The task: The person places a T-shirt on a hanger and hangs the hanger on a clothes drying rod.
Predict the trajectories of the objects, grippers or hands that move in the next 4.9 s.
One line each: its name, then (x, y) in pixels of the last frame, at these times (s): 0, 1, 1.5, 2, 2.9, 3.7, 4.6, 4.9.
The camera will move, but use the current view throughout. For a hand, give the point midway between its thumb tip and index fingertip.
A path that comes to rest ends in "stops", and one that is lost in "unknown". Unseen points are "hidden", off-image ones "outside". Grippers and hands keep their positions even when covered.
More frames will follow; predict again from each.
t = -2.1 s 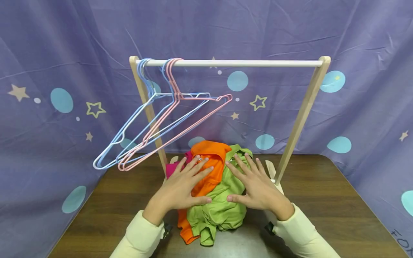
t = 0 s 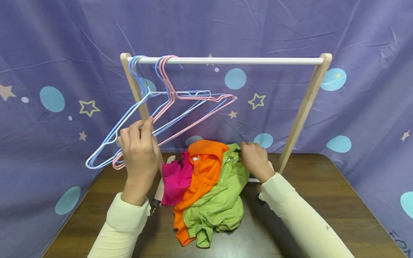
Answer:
pink clothes hanger: (177, 113) (180, 111) (183, 114) (192, 133) (195, 141) (201, 142) (195, 139) (196, 141)
left hand: (145, 122) (150, 122) (151, 129) (159, 148) (162, 155) (171, 157) (165, 157) (164, 157)
right hand: (239, 152) (236, 149) (233, 140) (235, 134) (246, 118) (235, 120) (238, 128) (240, 127)

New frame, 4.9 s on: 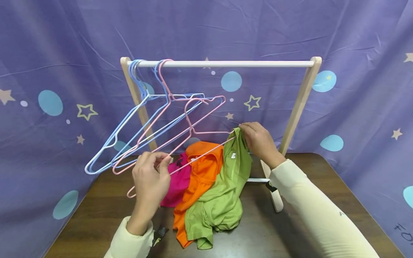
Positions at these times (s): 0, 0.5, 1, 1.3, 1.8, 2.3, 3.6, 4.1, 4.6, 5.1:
pink clothes hanger: (194, 142) (205, 145) (197, 145) (196, 144) (202, 145) (207, 146) (214, 150) (216, 151) (220, 152) (222, 151)
left hand: (163, 158) (172, 159) (167, 157) (165, 157) (170, 158) (174, 159) (181, 161) (182, 162) (186, 161) (202, 166)
right hand: (236, 128) (233, 127) (227, 134) (231, 137) (232, 138) (231, 141) (226, 146) (225, 147) stops

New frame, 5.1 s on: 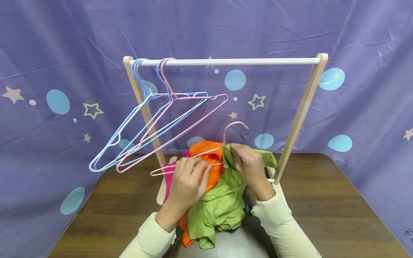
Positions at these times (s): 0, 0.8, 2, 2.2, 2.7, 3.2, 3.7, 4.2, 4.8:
pink clothes hanger: (225, 150) (225, 150) (231, 147) (234, 146) (240, 143) (242, 143) (245, 142) (247, 141) (244, 142)
green T-shirt: (225, 199) (227, 202) (230, 203) (234, 197) (225, 192) (223, 191) (218, 188) (211, 188) (210, 189)
left hand: (204, 166) (229, 189) (227, 197) (222, 197) (202, 186) (199, 181) (189, 179) (177, 172) (182, 170)
right hand: (226, 147) (226, 147) (233, 144) (235, 143) (240, 140) (241, 139) (246, 138) (247, 139) (244, 140)

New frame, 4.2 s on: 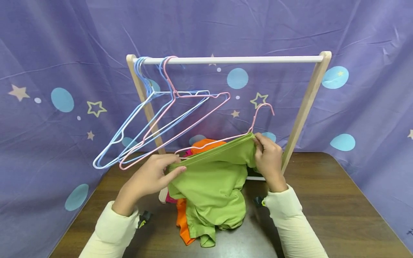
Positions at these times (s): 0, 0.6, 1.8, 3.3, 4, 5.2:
pink clothes hanger: (249, 140) (245, 141) (246, 141) (238, 142) (231, 142) (231, 143)
left hand: (179, 170) (184, 168) (180, 159) (191, 153) (201, 146) (187, 156)
right hand: (249, 137) (246, 139) (247, 138) (241, 141) (234, 141) (232, 143)

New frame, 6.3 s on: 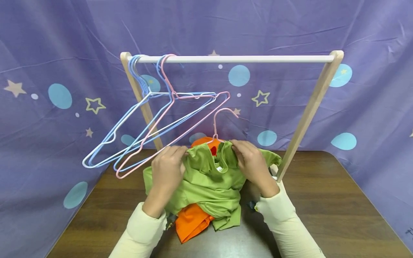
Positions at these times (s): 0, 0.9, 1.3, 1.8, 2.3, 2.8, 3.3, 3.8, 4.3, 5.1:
pink clothes hanger: (216, 144) (200, 138) (199, 139) (207, 142) (216, 139) (223, 135) (225, 134) (233, 130) (221, 135) (217, 136)
green T-shirt: (208, 185) (202, 180) (200, 181) (203, 182) (205, 180) (204, 178) (204, 176) (201, 176) (204, 179) (205, 181)
left hand: (181, 150) (165, 146) (162, 147) (172, 148) (174, 152) (157, 156) (150, 157) (140, 165) (155, 157) (164, 159)
right hand: (227, 144) (244, 140) (248, 142) (232, 143) (239, 140) (243, 138) (246, 137) (253, 135) (244, 137) (242, 138)

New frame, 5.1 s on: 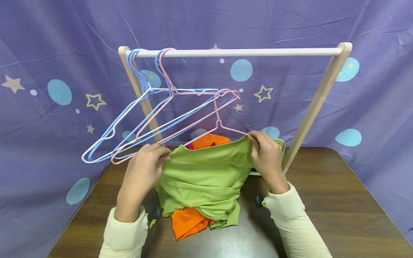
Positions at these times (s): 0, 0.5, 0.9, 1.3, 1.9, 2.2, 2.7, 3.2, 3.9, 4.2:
pink clothes hanger: (219, 133) (212, 137) (208, 134) (201, 130) (200, 132) (198, 133) (199, 132) (198, 132) (201, 134) (205, 133)
green T-shirt: (206, 178) (206, 179) (205, 178) (203, 177) (199, 177) (196, 178) (198, 178) (197, 178) (199, 179) (201, 179)
left hand: (165, 156) (173, 150) (166, 146) (158, 143) (155, 142) (152, 142) (154, 142) (154, 143) (157, 144) (163, 147)
right hand: (244, 135) (237, 138) (243, 134) (247, 133) (250, 139) (252, 142) (243, 140) (244, 139) (254, 139) (255, 132)

